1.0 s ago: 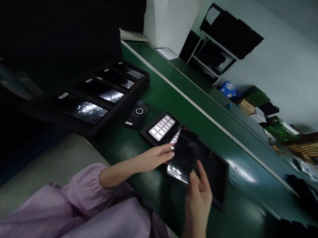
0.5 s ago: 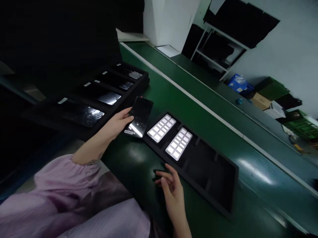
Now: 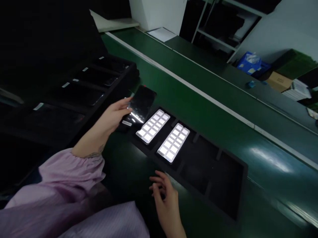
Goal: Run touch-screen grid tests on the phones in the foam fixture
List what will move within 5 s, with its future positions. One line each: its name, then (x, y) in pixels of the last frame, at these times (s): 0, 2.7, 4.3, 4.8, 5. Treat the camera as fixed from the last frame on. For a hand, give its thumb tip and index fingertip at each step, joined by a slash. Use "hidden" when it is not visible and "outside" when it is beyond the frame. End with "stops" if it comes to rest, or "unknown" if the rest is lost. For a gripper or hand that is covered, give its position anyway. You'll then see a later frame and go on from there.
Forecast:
black phone with white label: (140, 106) (126, 115) stops
black phone with purple lock screen: (58, 117) (143, 190) (173, 143) (188, 151) (188, 155)
black phone with orange swirl lock screen: hidden (149, 195) (255, 197) (222, 186) (220, 185)
left hand: (131, 107)/(132, 97) (110, 142)/(115, 138) (214, 144)/(204, 147) (206, 141)/(212, 156) (202, 144)/(204, 157)
right hand: (153, 180)/(152, 171) (141, 204)/(143, 183) (283, 202)/(256, 187) (251, 194)/(230, 178) (243, 195)/(237, 180)

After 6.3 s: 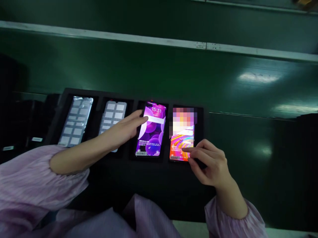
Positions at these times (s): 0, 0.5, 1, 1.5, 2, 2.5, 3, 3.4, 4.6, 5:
left hand: (149, 115)/(144, 108) (139, 148)/(148, 140) unknown
right hand: (189, 154)/(185, 160) (194, 149)/(185, 151) (188, 164)/(187, 174) (186, 166)/(184, 174) (187, 150)/(185, 160) (185, 161)/(185, 172) (183, 154)/(181, 165) (187, 149)/(183, 158) (186, 154)/(188, 168) (185, 152)/(187, 166)

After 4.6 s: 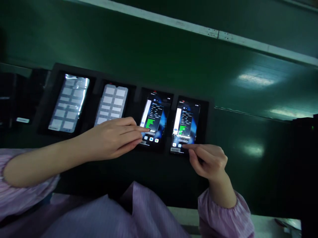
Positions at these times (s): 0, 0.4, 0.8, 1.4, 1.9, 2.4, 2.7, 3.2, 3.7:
left hand: (137, 138)/(143, 137) (140, 136)/(145, 137) (140, 127)/(143, 131) (140, 129)/(143, 132) (139, 128)/(142, 133) (140, 124)/(138, 126) (142, 131)/(143, 131) (147, 132)/(147, 132) (149, 132)/(146, 131)
right hand: (190, 147)/(191, 160) (190, 145)/(190, 159) (194, 139)/(192, 152) (189, 144)/(188, 157) (187, 142)/(186, 151) (191, 138)/(186, 140) (187, 141)/(183, 143) (184, 143)/(184, 145) (184, 143)/(185, 144)

